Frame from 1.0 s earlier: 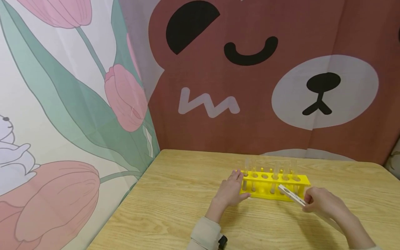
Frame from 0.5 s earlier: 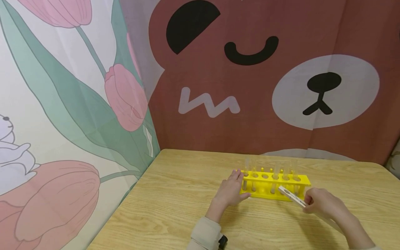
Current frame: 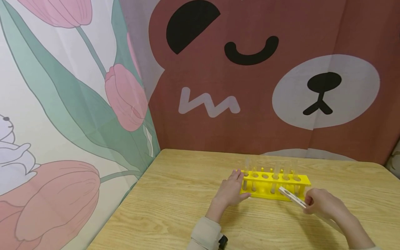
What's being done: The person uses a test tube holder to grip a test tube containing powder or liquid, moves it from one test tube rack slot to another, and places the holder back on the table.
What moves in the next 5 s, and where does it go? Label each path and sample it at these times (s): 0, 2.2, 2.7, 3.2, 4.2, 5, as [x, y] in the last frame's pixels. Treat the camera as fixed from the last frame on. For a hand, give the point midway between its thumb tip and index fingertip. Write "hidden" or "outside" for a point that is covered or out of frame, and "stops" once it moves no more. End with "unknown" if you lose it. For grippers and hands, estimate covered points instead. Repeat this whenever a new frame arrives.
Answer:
white test tube holder: [297, 199] hidden hidden [298, 206] stops

